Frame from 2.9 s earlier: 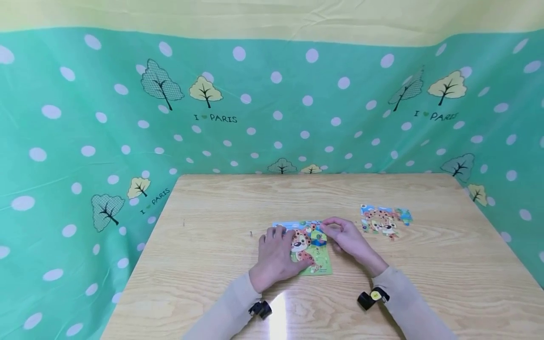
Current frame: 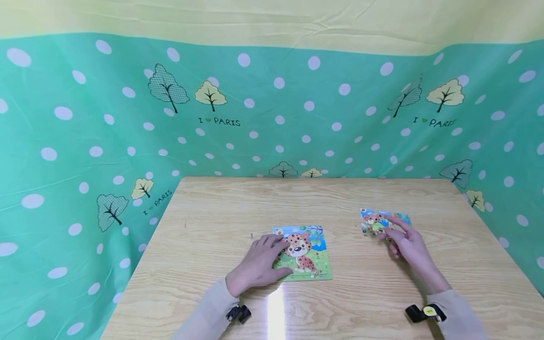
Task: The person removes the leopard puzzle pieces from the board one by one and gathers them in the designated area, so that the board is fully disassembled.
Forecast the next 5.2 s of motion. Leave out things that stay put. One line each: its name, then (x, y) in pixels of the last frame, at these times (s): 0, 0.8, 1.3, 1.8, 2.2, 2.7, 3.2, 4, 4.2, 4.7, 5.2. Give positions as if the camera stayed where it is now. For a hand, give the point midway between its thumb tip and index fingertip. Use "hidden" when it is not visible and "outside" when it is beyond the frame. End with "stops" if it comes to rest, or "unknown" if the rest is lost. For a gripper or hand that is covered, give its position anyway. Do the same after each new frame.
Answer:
blue and green puzzle piece: (379, 226) (408, 227) (410, 238) (408, 238) (406, 237) (405, 236) (402, 235) (407, 236) stops
right hand: (386, 221) (418, 232) (420, 242) (419, 243) (419, 242) (418, 240) (404, 232) (373, 235) (365, 236) (341, 241) (311, 253)

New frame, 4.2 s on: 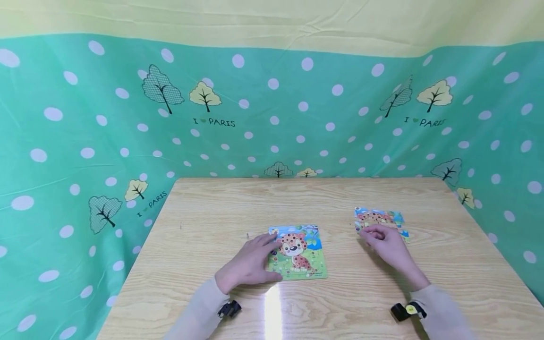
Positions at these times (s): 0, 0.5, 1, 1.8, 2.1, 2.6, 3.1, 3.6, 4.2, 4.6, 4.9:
right hand: (359, 235) (336, 239) (307, 252) (281, 265) (279, 265) (277, 264) (278, 265) (282, 266) (282, 257) stops

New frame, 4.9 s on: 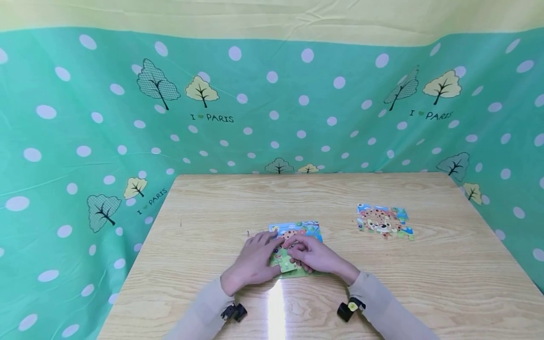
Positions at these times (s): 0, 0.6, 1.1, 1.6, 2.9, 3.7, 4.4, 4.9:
green corner puzzle piece: (287, 261) (292, 257) (294, 253) (303, 253) (339, 249) (363, 250) (371, 247) (369, 243)
right hand: (283, 254) (288, 249) (293, 245) (302, 247) (341, 244) (367, 247) (373, 246) (372, 242)

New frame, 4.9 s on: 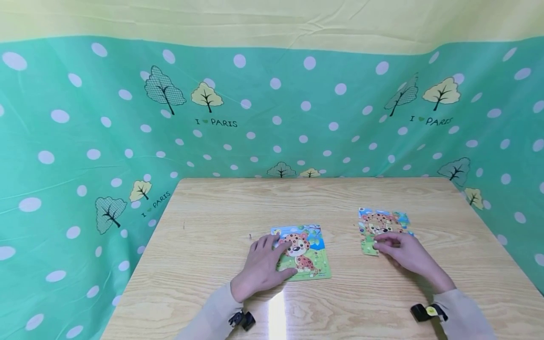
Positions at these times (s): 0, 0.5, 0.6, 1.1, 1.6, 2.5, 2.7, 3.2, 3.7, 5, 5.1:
right hand: (373, 245) (373, 243) (372, 244) (367, 246) (352, 249) (317, 258) (308, 262) (293, 267) (292, 272) (294, 262) (296, 260)

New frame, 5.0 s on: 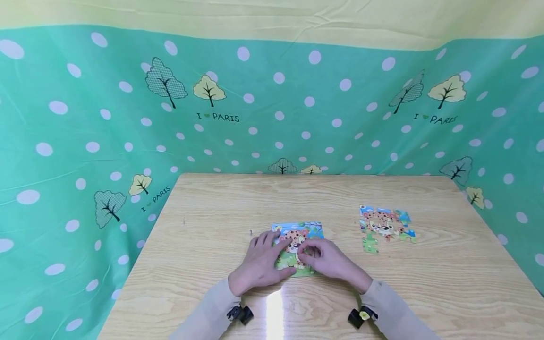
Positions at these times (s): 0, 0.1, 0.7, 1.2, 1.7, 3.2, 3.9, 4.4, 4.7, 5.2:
leopard body puzzle piece: (303, 260) (304, 260) (309, 261) (316, 259) (326, 259) (365, 250) (381, 246) (395, 248) stops
right hand: (295, 260) (297, 258) (307, 258) (317, 256) (329, 254) (371, 243) (387, 241) (401, 240) (399, 242) (395, 242)

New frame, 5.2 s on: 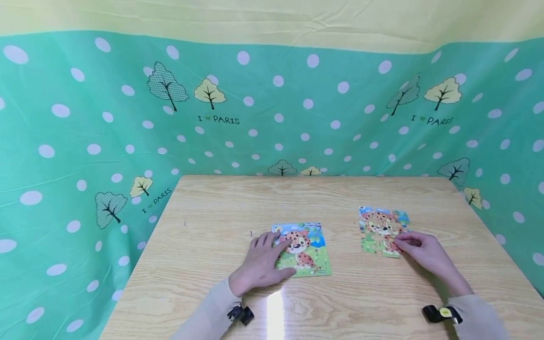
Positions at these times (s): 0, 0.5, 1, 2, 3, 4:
right hand: (394, 242) (394, 241) (392, 240) (347, 247) (315, 262) (315, 261)

